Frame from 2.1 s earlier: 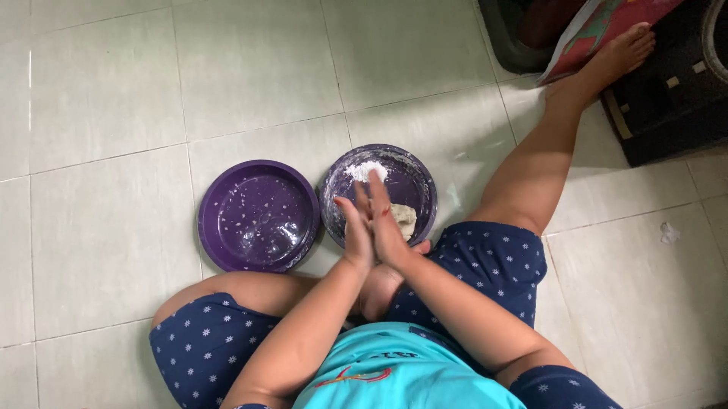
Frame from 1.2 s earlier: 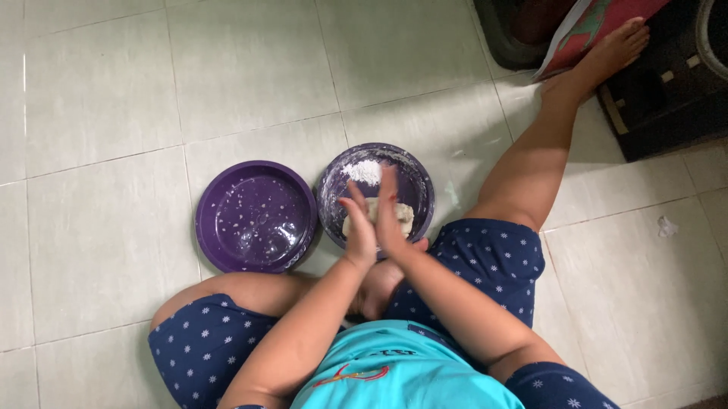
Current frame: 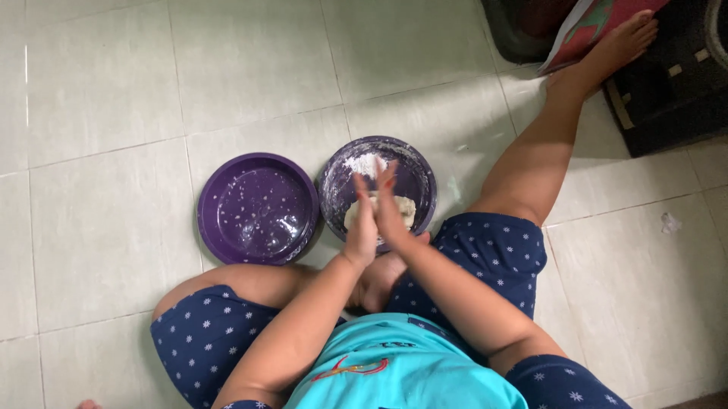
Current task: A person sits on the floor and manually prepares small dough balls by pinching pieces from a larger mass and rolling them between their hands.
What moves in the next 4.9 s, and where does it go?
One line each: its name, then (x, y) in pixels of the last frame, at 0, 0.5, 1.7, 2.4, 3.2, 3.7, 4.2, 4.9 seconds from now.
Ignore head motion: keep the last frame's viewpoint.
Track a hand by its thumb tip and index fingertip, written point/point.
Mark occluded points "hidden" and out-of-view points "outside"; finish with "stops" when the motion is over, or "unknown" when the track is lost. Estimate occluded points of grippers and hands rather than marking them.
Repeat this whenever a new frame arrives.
left hand: (361, 193)/(356, 177) (382, 209)/(370, 199) (374, 213)/(375, 205) (330, 155)/(363, 147) (365, 206)/(380, 187) (332, 217)/(322, 200) (338, 174)/(374, 173) (353, 191)/(387, 186)
right hand: (371, 190)/(372, 157) (387, 202)/(375, 188) (409, 193)/(408, 189) (365, 185)/(361, 187) (360, 212)/(341, 168) (355, 236)/(334, 196) (361, 229)/(344, 188) (420, 186)/(390, 150)

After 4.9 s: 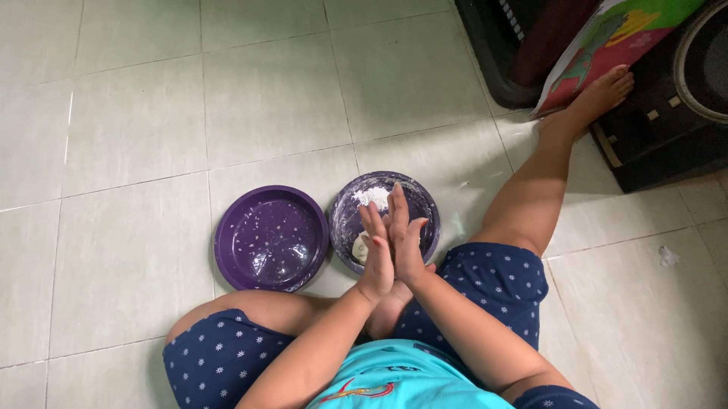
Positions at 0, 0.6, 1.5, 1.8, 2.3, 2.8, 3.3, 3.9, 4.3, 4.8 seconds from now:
small dough ball: hidden hidden hidden hidden hidden hidden (382, 262) (386, 260) (351, 255) (317, 251)
left hand: (362, 221)/(393, 217) (352, 212)/(371, 203) (351, 216)/(365, 198) (360, 229)/(365, 209) (351, 235)/(360, 204) (341, 234)/(352, 199) (347, 238)/(350, 208) (351, 242)/(357, 212) (343, 237)/(358, 208) (314, 235)/(313, 228)
right hand: (424, 217)/(397, 185) (412, 216)/(379, 184) (396, 229)/(374, 199) (411, 226)/(383, 196) (415, 236)/(385, 208) (413, 243)/(378, 211) (423, 238)/(386, 203) (429, 233)/(392, 193) (400, 238)/(384, 204) (394, 231)/(390, 219)

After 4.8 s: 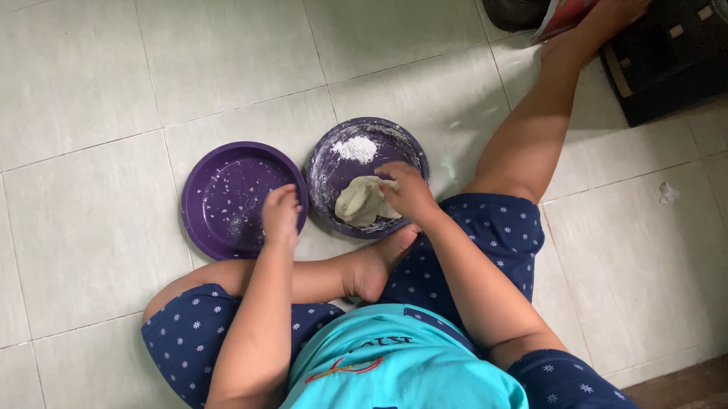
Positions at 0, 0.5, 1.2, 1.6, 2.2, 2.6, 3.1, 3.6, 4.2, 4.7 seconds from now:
small dough ball: (306, 216) (268, 213) stops
small dough ball: hidden hidden hidden hidden (397, 174) (392, 180) (393, 183) (395, 186) (357, 216) (372, 220)
left hand: (296, 194)/(294, 186) (356, 207)/(348, 187) (368, 203)/(366, 197) (368, 201)/(366, 198) (371, 193)/(370, 187) (362, 197)/(362, 183) (368, 200)/(362, 190) (367, 196)/(364, 187) (309, 174)/(372, 164) (329, 180)/(363, 151)
right hand: (382, 185)/(377, 172) (367, 204)/(361, 194) (371, 206)/(363, 193) (370, 204)/(368, 196) (392, 178)/(393, 173) (393, 186)/(389, 174) (376, 194)/(372, 187) (394, 191)/(392, 183) (360, 213)/(354, 200) (427, 190)/(385, 141)

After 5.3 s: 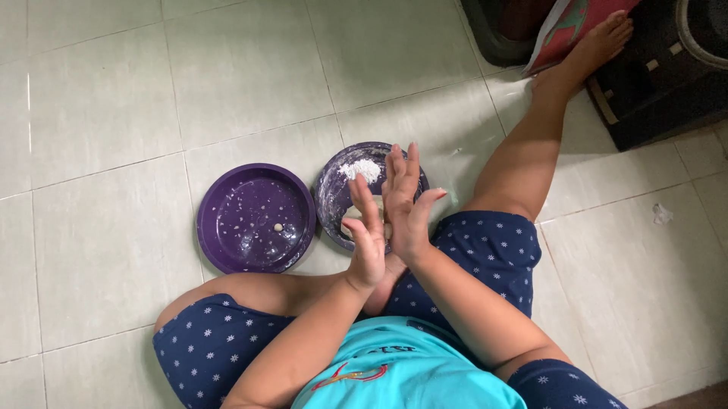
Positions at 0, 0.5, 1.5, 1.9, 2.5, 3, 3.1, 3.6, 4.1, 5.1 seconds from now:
small dough ball: (381, 236) (386, 241) (370, 251) (385, 242) (380, 243) (379, 239) (379, 239) (375, 237) (378, 236) (369, 239)
left hand: (344, 221)/(363, 176) (338, 223)/(352, 177) (329, 223)/(342, 175) (346, 231)/(361, 183) (335, 222)/(351, 178) (331, 221)/(347, 177) (324, 218)/(339, 173) (336, 221)/(345, 176) (329, 221)/(344, 172) (315, 215)/(335, 168)
right hand: (442, 196)/(414, 148) (429, 201)/(395, 155) (413, 236)/(375, 179) (433, 200)/(396, 148) (428, 200)/(390, 151) (424, 195)/(385, 148) (424, 208)/(378, 153) (429, 204)/(390, 149) (426, 196)/(389, 147) (419, 197)/(388, 147)

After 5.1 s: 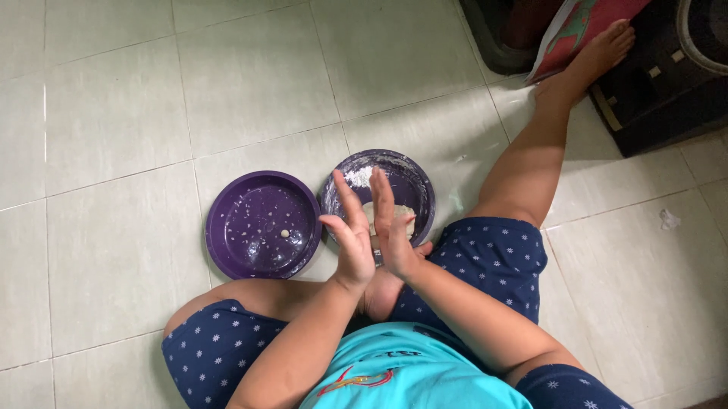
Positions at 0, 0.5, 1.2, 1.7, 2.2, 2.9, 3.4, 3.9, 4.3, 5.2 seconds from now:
small dough ball: (375, 242) (377, 241) hidden hidden (277, 220) stops
small dough ball: hidden hidden hidden hidden hidden hidden hidden (390, 222) (398, 204) hidden
left hand: (322, 219)/(342, 172) (343, 222)/(354, 185) (335, 211)/(353, 185) (298, 202)/(299, 205) (344, 219)/(341, 213) (374, 221)/(374, 217) (381, 225)/(376, 218) (378, 227)/(374, 221) (382, 228)/(382, 222) (338, 192)/(368, 179)
right hand: (424, 201)/(394, 152) (413, 229)/(382, 175) (404, 226)/(383, 174) (385, 222)/(377, 205) (370, 226)/(370, 218) (380, 224)/(375, 209) (376, 229)/(377, 220) (389, 230)/(386, 222) (405, 209)/(398, 198) (383, 208)/(371, 192)

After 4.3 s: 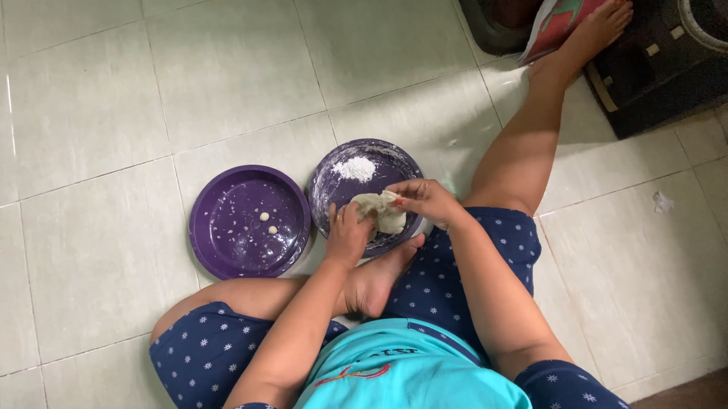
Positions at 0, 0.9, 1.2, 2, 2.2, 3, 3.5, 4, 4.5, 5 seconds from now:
large lump of dough: (379, 214) (370, 232) stops
small dough ball: (389, 197) hidden hidden (376, 239) (375, 239) (371, 241) (360, 243) (375, 239) (370, 242) (366, 249)
left hand: (374, 221)/(373, 215) (325, 189)/(356, 173) (314, 197)/(343, 166) (331, 220)/(343, 176) (315, 215)/(329, 171) (323, 216)/(341, 171) (306, 214)/(324, 167) (337, 232)/(345, 180) (319, 234)/(336, 171) (316, 230)/(334, 171)
right hand: (396, 203)/(389, 191) (372, 205)/(359, 189) (378, 243)/(347, 184) (418, 194)/(391, 148) (410, 204)/(382, 154) (406, 200)/(381, 155) (412, 200)/(383, 152) (429, 200)/(393, 141) (408, 203)/(380, 157) (405, 228)/(372, 167)

